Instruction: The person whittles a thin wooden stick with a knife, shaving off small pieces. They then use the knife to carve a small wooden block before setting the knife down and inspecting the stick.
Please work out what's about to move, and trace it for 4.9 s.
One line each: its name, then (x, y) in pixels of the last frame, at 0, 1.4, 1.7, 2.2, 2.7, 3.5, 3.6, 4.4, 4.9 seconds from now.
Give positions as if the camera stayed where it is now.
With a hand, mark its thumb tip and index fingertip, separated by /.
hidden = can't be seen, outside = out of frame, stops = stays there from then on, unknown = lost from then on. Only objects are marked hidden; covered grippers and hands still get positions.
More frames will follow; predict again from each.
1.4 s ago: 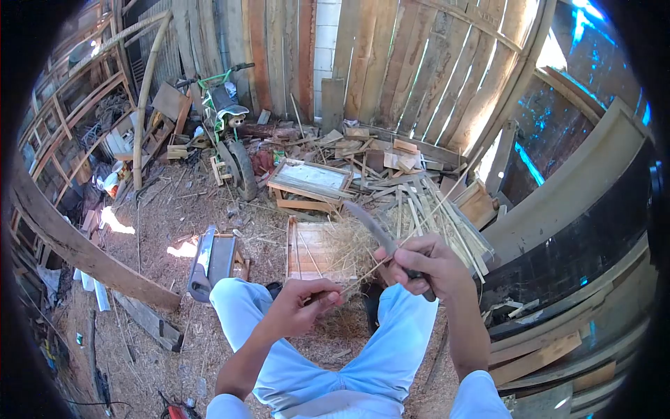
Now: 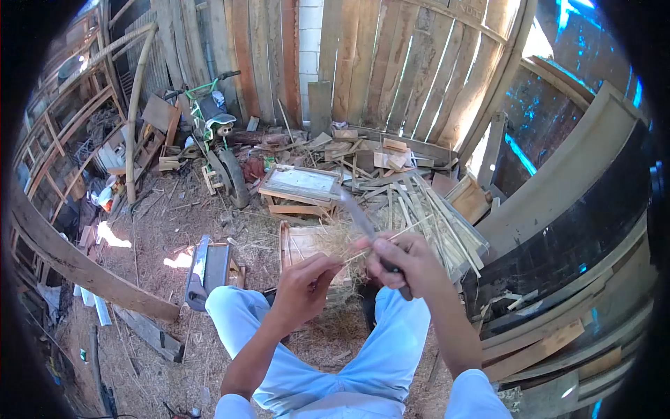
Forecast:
knife with dark handle: (377, 243) (373, 240) (373, 244) (438, 220) (382, 235) (379, 233) (399, 235) (370, 250) (356, 252)
thin wooden stick: (383, 240) (357, 244) (363, 249) (332, 242) (360, 248) (360, 247) (358, 256) (356, 239) (382, 224)
left hand: (333, 272)/(339, 265) (305, 275)/(310, 266) (307, 285)/(315, 274) (283, 277)/(286, 267) (303, 286)/(314, 264) (307, 282)/(314, 273) (305, 287)/(310, 280) (317, 270)/(319, 266) (318, 286)/(320, 280)
right hand: (382, 241)/(360, 243) (379, 242)/(358, 227) (379, 239)/(357, 244) (436, 197)/(418, 195) (390, 229)/(371, 235) (386, 234)/(364, 229) (400, 232)/(380, 229) (376, 249)/(357, 247) (360, 252)/(344, 251)

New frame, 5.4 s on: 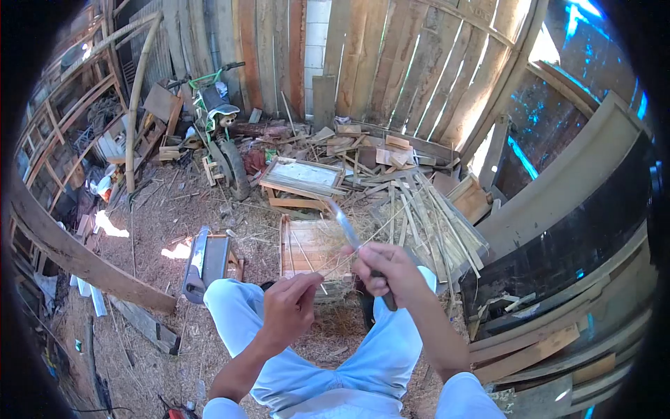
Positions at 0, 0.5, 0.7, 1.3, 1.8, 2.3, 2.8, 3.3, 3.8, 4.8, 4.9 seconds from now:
knife with dark handle: (361, 252) (366, 255) (375, 252) (409, 236) (342, 267) (348, 271) (361, 262) (431, 205) (394, 234) (370, 246) (358, 249)
thin wooden stick: (367, 241) (372, 251) (369, 257) (354, 252) (417, 205) (427, 218) (415, 220) (394, 235) (408, 221) (397, 190) (404, 195)
left hand: (315, 285)/(320, 280) (322, 282)/(331, 277) (316, 285)/(325, 281) (300, 279)/(307, 277) (338, 277)/(345, 276) (345, 288)/(354, 280) (342, 287)/(348, 285) (313, 288)/(320, 287) (326, 279)/(333, 281) (332, 257)/(339, 262) (344, 260)/(349, 266)
right hand: (365, 248)/(345, 249) (372, 252)/(350, 254) (381, 247)/(361, 251) (413, 221)/(393, 220) (359, 269)/(338, 258) (364, 278)/(344, 274) (371, 263)/(356, 270) (436, 201)/(421, 207) (400, 232)/(381, 236) (377, 247)/(355, 233) (365, 250)/(342, 242)

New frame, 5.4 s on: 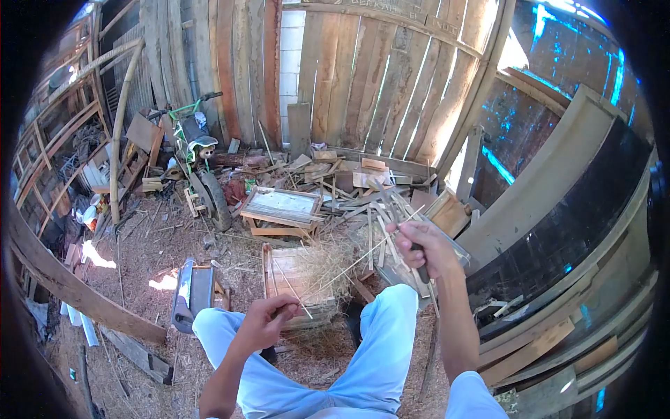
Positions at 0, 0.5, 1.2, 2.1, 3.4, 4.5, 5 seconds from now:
knife with dark handle: (408, 230) (413, 213) (331, 253) (352, 264) (340, 286) (342, 303) (334, 308)
thin wooden stick: (362, 258) (337, 244) (254, 194) (234, 234) (223, 232) (347, 297) (350, 296)
left hand: (293, 306)/(297, 307) (282, 289)/(286, 292) (307, 251)/(313, 247) (207, 222)/(196, 213) (232, 239)/(231, 232) (328, 326)/(328, 320) (326, 322)/(325, 318)
right hand: (405, 223)/(390, 227) (416, 204)/(403, 206) (317, 256)/(317, 258) (338, 270)/(341, 271) (327, 289)/(328, 294) (349, 305)/(331, 300) (342, 308)/(326, 304)

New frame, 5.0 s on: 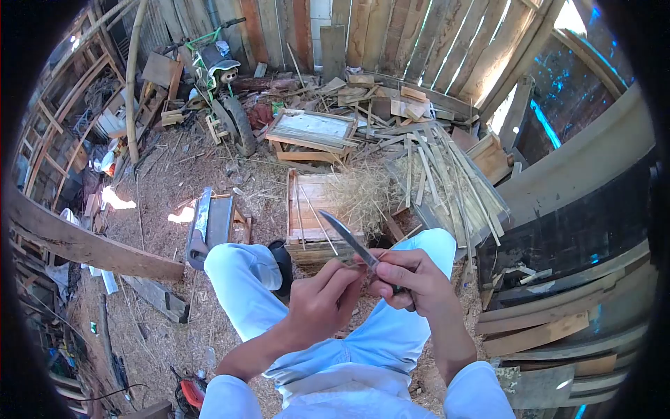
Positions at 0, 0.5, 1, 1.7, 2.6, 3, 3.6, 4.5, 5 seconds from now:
knife with dark handle: (371, 261) (417, 218) (362, 258) (367, 267) (379, 237) (371, 249) (374, 246) (366, 256) (431, 196)
thin wooden stick: (392, 245) (373, 235) (380, 243) (388, 251) (367, 236) (373, 244) (374, 242) (376, 240) (366, 235)
left hand: (358, 277)/(357, 272) (339, 264)/(342, 257) (350, 268)/(349, 263) (355, 278)/(354, 271) (339, 263)/(335, 260) (346, 272)/(344, 271) (347, 270)/(351, 268) (346, 267)/(354, 269) (330, 265)/(333, 264)
right hand: (383, 263)/(360, 254) (417, 221)/(399, 210) (371, 255)/(354, 235) (374, 263)/(353, 262) (382, 234)/(365, 226) (374, 250)/(358, 250) (372, 251)/(355, 249) (372, 250)/(351, 243) (427, 187)/(410, 182)

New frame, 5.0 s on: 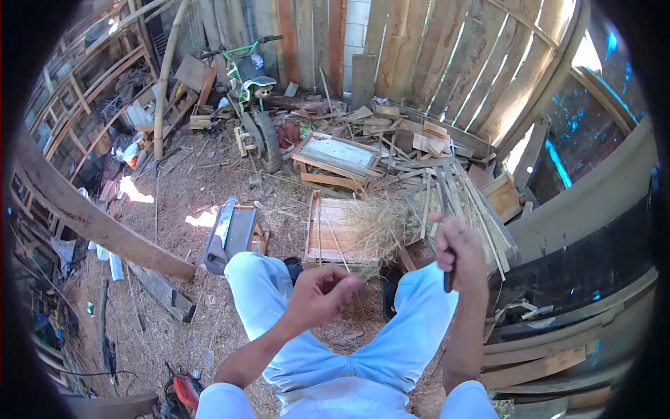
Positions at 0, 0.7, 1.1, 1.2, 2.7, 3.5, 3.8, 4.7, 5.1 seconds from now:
knife with dark handle: (448, 228) (361, 252) (414, 224) (434, 213) (378, 265) (402, 260) (416, 251) (465, 209) (373, 250)
thin wooden stick: (389, 257) (377, 235) (379, 247) (372, 244) (308, 187) (296, 203) (298, 200) (402, 228) (397, 204)
left hand: (355, 280)/(357, 280) (336, 280)/(334, 270) (336, 284)/(338, 278) (333, 278)/(333, 274) (327, 217)/(327, 213) (255, 172)/(245, 155) (242, 176)/(242, 171) (342, 262)/(341, 261) (345, 250)/(347, 246)
right hand: (446, 220)/(431, 214) (366, 253)/(350, 251) (419, 217)/(403, 215) (441, 200)/(426, 195) (363, 273)/(362, 265) (384, 261)/(387, 267) (399, 249)/(399, 257) (462, 194)/(447, 197) (385, 241)/(369, 235)

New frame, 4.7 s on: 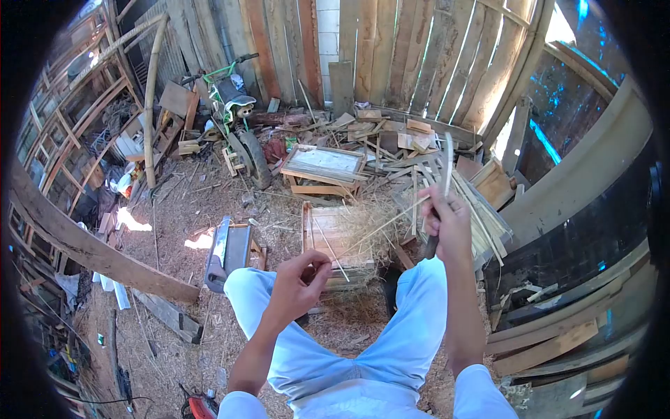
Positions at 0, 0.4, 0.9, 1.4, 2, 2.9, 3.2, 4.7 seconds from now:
knife with dark handle: (442, 199) (356, 250) (364, 251) (425, 211) (366, 239) (435, 216) (415, 223) (359, 252)
thin wooden stick: (382, 226) (374, 204) (392, 220) (383, 242) (379, 214) (378, 244) (361, 218) (387, 225)
left hand: (328, 265)/(326, 264) (329, 254)/(331, 250) (338, 272)/(341, 266) (326, 286)/(329, 281) (329, 261)/(332, 261) (318, 281)/(321, 278) (314, 266)/(314, 265) (332, 269)/(335, 259)
right hand: (436, 184)/(423, 190) (365, 240)/(351, 236) (368, 247)/(351, 249) (430, 206)/(413, 206) (370, 236)/(353, 237) (435, 199)/(423, 203) (414, 213)/(401, 200) (361, 245)/(347, 248)

